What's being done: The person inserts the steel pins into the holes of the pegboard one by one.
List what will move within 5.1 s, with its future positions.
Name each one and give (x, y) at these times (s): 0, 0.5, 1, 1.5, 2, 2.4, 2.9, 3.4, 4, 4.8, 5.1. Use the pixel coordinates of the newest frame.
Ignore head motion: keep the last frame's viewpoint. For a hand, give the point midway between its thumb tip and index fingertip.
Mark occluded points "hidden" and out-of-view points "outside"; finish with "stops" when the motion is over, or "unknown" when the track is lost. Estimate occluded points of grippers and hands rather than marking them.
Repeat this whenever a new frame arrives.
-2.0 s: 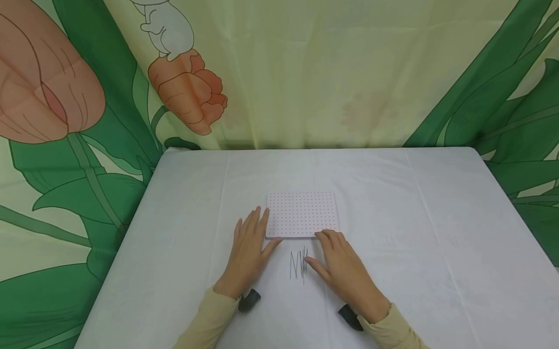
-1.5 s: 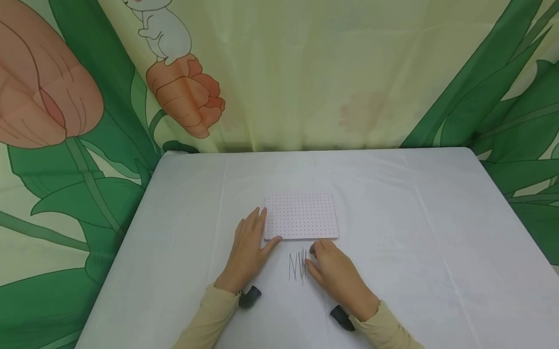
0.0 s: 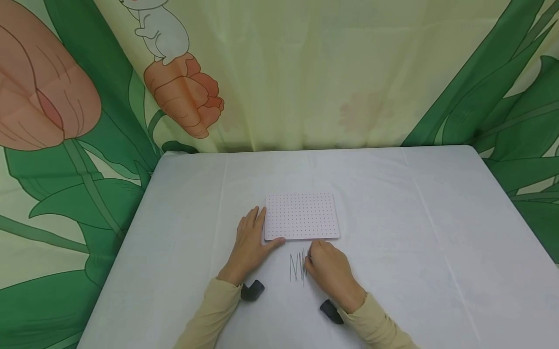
thin steel pin: (307, 258) (307, 258) (306, 257) (305, 257) (305, 255) (307, 255) (309, 249) (312, 242) (316, 225) (315, 213) (314, 212)
right hand: (315, 261) (315, 259) (312, 260) (315, 263) (314, 263) (316, 259) (314, 251) (314, 245) (320, 226) (321, 214) (320, 213)

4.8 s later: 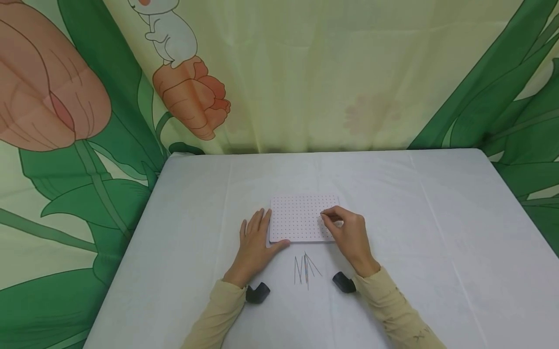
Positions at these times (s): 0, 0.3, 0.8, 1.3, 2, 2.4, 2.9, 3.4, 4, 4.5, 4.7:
right hand: (326, 217) (325, 216) (324, 216) (323, 215) (326, 227) (324, 239) (317, 253) (316, 263) (318, 264) stops

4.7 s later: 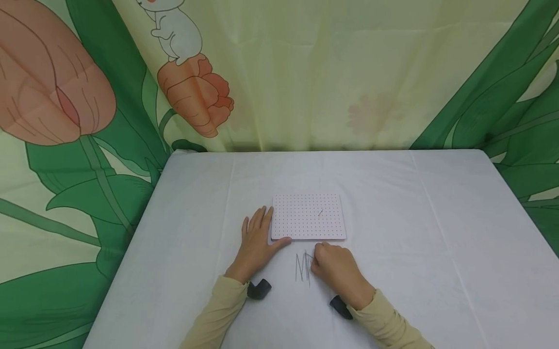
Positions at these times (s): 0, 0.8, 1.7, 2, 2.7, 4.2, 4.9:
thin steel pin: (312, 257) (314, 250) (325, 233) (329, 224) (327, 215) stops
right hand: (324, 263) (320, 254) (330, 238) (334, 227) (333, 217) (332, 218) (324, 238)

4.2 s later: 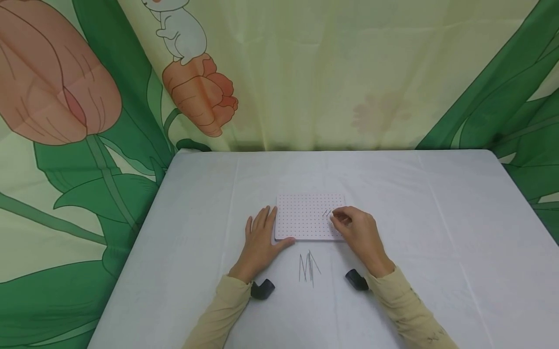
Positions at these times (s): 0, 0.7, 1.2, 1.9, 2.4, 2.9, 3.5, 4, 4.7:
thin steel pin: (316, 264) (316, 264) (316, 264) (316, 264) (315, 260) (316, 257) (316, 257) (315, 251) (318, 244)
right hand: (336, 218) (328, 239) (322, 251) (320, 258) (320, 260) (326, 263) (327, 262) (323, 257) (324, 249)

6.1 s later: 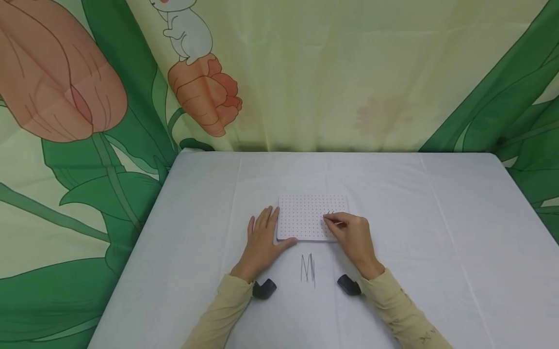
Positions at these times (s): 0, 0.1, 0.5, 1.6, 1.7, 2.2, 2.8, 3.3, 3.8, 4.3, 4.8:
right hand: (329, 221) (328, 220) (327, 219) (326, 215) (326, 213) (326, 214) (326, 216) (328, 220) (329, 232) (324, 252) (317, 263)

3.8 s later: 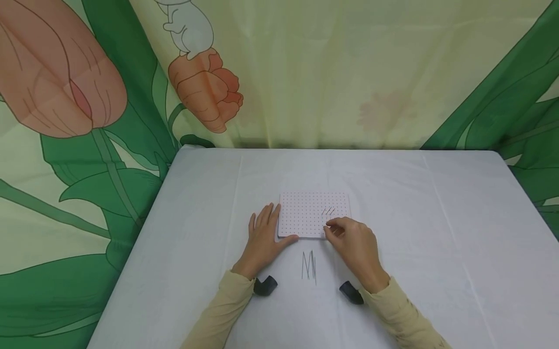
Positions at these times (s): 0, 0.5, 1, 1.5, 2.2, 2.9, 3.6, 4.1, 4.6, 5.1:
right hand: (331, 230) (325, 250) (318, 261) (321, 260) (321, 261) (322, 264) (327, 265) (330, 266) (329, 258) (320, 254)

